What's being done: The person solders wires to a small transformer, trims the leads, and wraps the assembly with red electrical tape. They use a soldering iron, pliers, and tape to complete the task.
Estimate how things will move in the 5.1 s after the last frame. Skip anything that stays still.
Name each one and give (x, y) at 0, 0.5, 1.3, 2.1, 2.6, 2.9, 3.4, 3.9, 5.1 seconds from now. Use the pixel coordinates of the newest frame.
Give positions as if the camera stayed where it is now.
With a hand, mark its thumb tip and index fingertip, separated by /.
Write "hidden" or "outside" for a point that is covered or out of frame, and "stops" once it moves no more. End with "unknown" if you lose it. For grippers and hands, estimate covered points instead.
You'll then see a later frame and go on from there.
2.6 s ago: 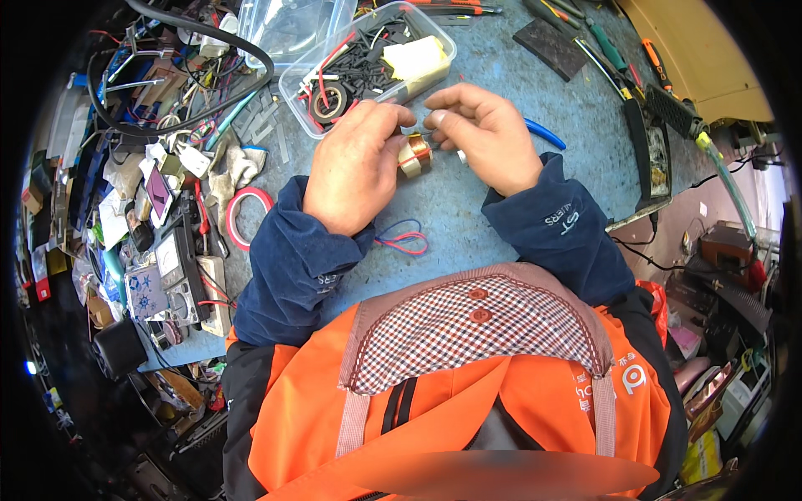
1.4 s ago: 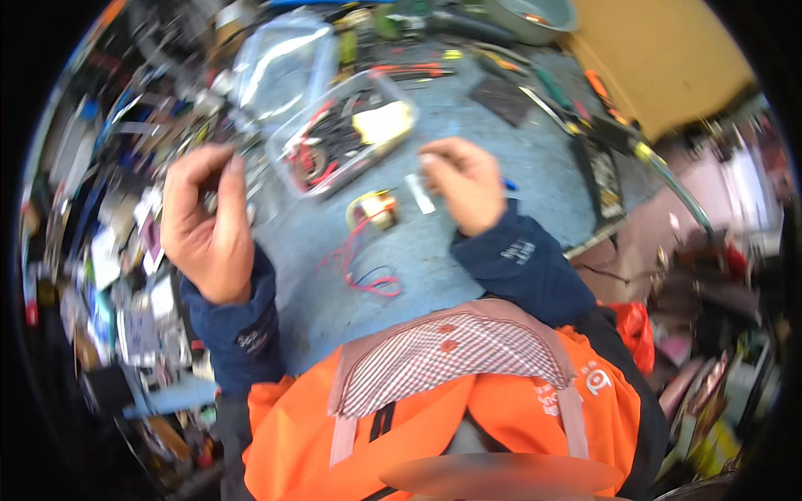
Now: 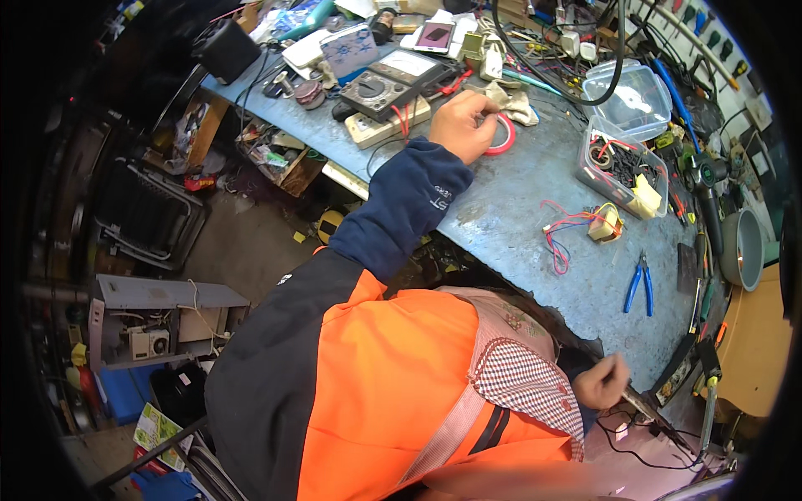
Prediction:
black plastic tool case: hidden hidden hidden (545, 345) (542, 378) (545, 380) (529, 379) stops
left hand: (497, 116)/(497, 110) (535, 199)/(540, 195) (499, 348)/(507, 343) (538, 273)/(547, 295) (551, 322)/(542, 344) (554, 326)/(547, 344) (524, 348)/(546, 338) (524, 353)/(547, 340) (513, 351)/(555, 340)
right hand: (611, 357)/(616, 351) (551, 313)/(563, 300) (531, 271)/(528, 267) (569, 388)/(571, 374) (560, 418)/(563, 405) (564, 435)/(569, 420) (553, 410)/(559, 407) (535, 388)/(559, 377) (550, 388)/(570, 377)

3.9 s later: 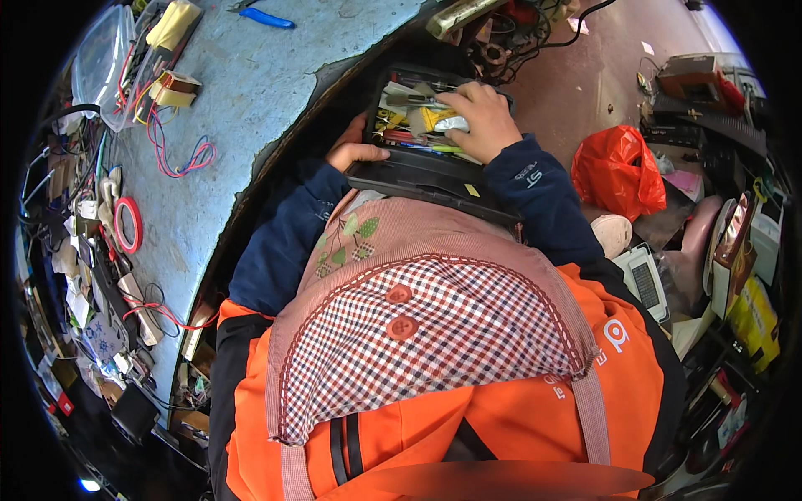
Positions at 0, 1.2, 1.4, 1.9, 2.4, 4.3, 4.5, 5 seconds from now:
black plastic tool case: (434, 140) (436, 144) (437, 145) (440, 146) (440, 143) (428, 114) (409, 106) hidden
small yellow-handled brush: (429, 119) (433, 96) (433, 104) (422, 132) (430, 120) hidden hidden hidden
left hand: (383, 153)/(385, 111) (386, 163)/(387, 100) (388, 161)/(386, 93) (400, 157)/(406, 97) (398, 149)/(395, 85) (380, 128)/(386, 108) (345, 154)/(352, 126) (323, 147)/(321, 130)
right hand: (449, 135)/(439, 100) (457, 113)/(450, 82) (455, 117)/(449, 83) (453, 146)/(439, 120) (456, 129)/(450, 109) (487, 88)/(472, 85) (435, 57)/(417, 64) (361, 105)/(347, 95)

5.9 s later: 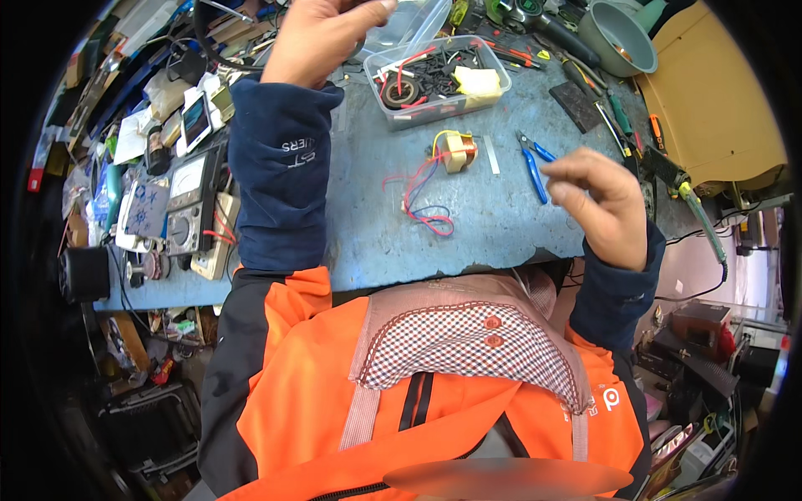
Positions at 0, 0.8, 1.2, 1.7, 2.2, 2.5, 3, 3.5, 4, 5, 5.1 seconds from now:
small piece of black heat-shrink tubing: hidden hidden hidden (493, 146) (480, 158) (481, 157) (478, 157) (477, 156) (477, 156) (504, 151) (498, 147)
left hand: (384, 12)/(389, 11) (407, 82)/(407, 75) (409, 78)/(410, 74) (455, 162)/(459, 151) (451, 168)/(456, 158) (451, 168)/(455, 159) (450, 169)/(464, 157) (447, 169)/(468, 158) (449, 169)/(468, 157) (390, 82)/(402, 69) (404, 99)/(416, 87)
right hand: (554, 194)/(545, 174) (445, 99)/(440, 92) (447, 73)/(448, 74) (500, 143)/(492, 148) (488, 156)/(481, 160) (488, 156)/(481, 159) (486, 153)/(477, 162) (484, 152)/(477, 160) (484, 153)/(476, 160) (513, 149)/(504, 147) (507, 147)/(496, 147)

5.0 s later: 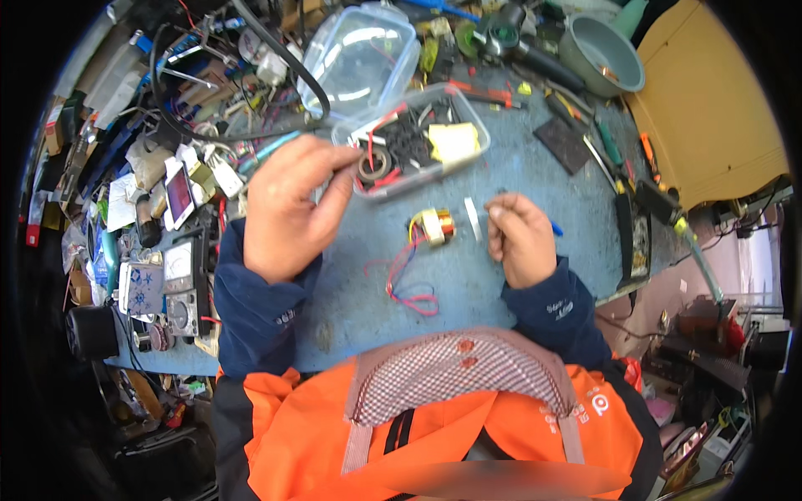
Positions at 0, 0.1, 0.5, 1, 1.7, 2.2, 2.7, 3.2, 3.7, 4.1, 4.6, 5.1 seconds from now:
dark gray heat gun: (511, 44) (511, 44) (511, 44) (511, 44) (511, 44) (511, 44) (511, 44) (509, 39) (506, 39) (544, 8) (521, 5) (518, 7)
small piece of black heat-shrink tubing: (485, 208) (478, 205) (454, 206) (451, 207) (456, 211) (477, 202) (506, 191) hidden hidden hidden hidden hidden
left hand: (351, 169)/(360, 155) (369, 184)/(379, 170) (416, 221)/(427, 207) unknown
right hand: (494, 205)/(485, 204) (487, 205)/(477, 205) (460, 203)/(455, 207) (456, 205)/(453, 209) (464, 207)/(456, 211) (485, 196)/(476, 200) (514, 195)/(509, 194) (530, 70)/(541, 54) (521, 67)/(537, 47) (542, 33)/(564, 24) (522, 38)/(547, 26) (519, 31)/(531, 22)

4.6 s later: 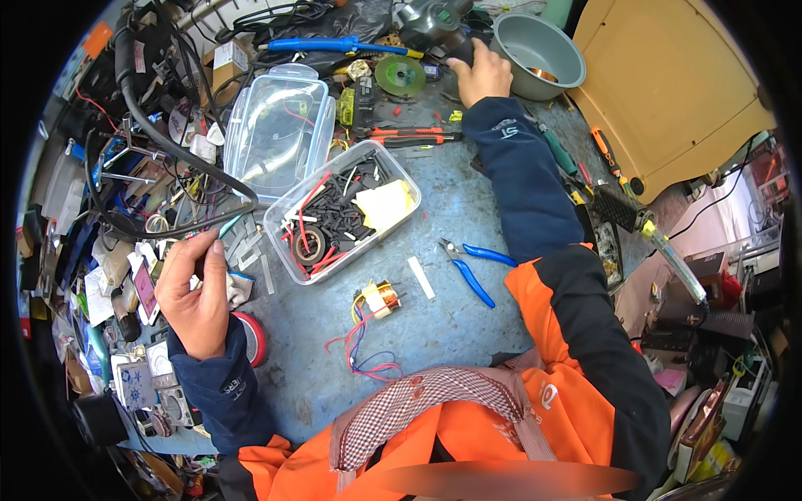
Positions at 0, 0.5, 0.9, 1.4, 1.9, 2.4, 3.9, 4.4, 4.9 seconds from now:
long blue tool with yellow tip: (341, 45) (341, 45) (345, 51) (359, 65) (368, 64) stops
printed matchbox: hidden hidden hidden hidden (429, 74) (451, 56) (298, 236) (320, 263) (312, 250)
left hand: (214, 247)/(213, 234) (220, 247)/(218, 235) (227, 247)/(227, 235) (238, 247)/(237, 237) (240, 249)/(241, 238) (230, 250)/(228, 240) (262, 182)/(307, 165) (308, 221)/(345, 176) (308, 225)/(335, 179)
right hand: (449, 62)/(474, 41) (445, 54)/(457, 40) (432, 73)/(427, 62) (432, 78)/(429, 68) (425, 80)/(429, 68) (471, 49)/(469, 51) (318, 255)/(303, 228) (332, 199)/(326, 193) (360, 190)/(347, 178)

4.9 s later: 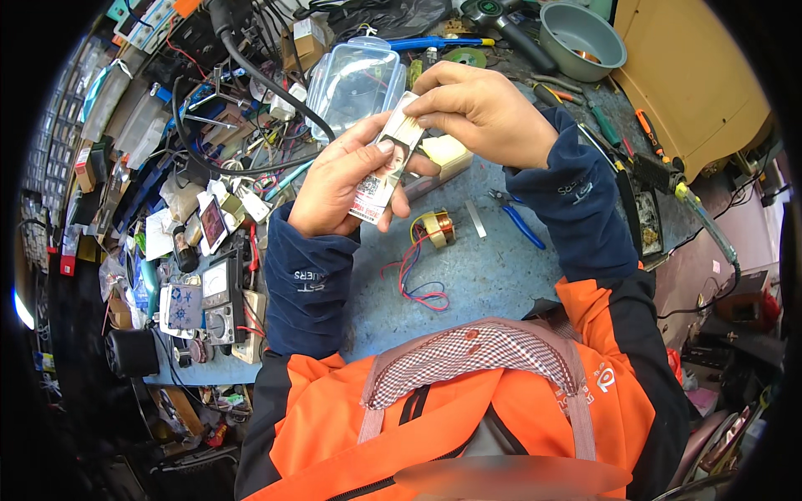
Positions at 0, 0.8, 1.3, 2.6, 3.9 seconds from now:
printed matchbox: (383, 165) (358, 158) (347, 162) (389, 119) (379, 140)
wooden match: hidden (390, 84) (377, 119) (448, 84) (450, 70)
left hand: (384, 139)/(407, 116) (352, 130)/(378, 114) (339, 117)/(358, 108) (386, 131)/(379, 105) (376, 144)/(369, 121)
right hand: (427, 121)/(417, 111) (409, 66)/(401, 74) (403, 125)/(401, 117) (446, 86)/(443, 56) (449, 68)/(449, 62)

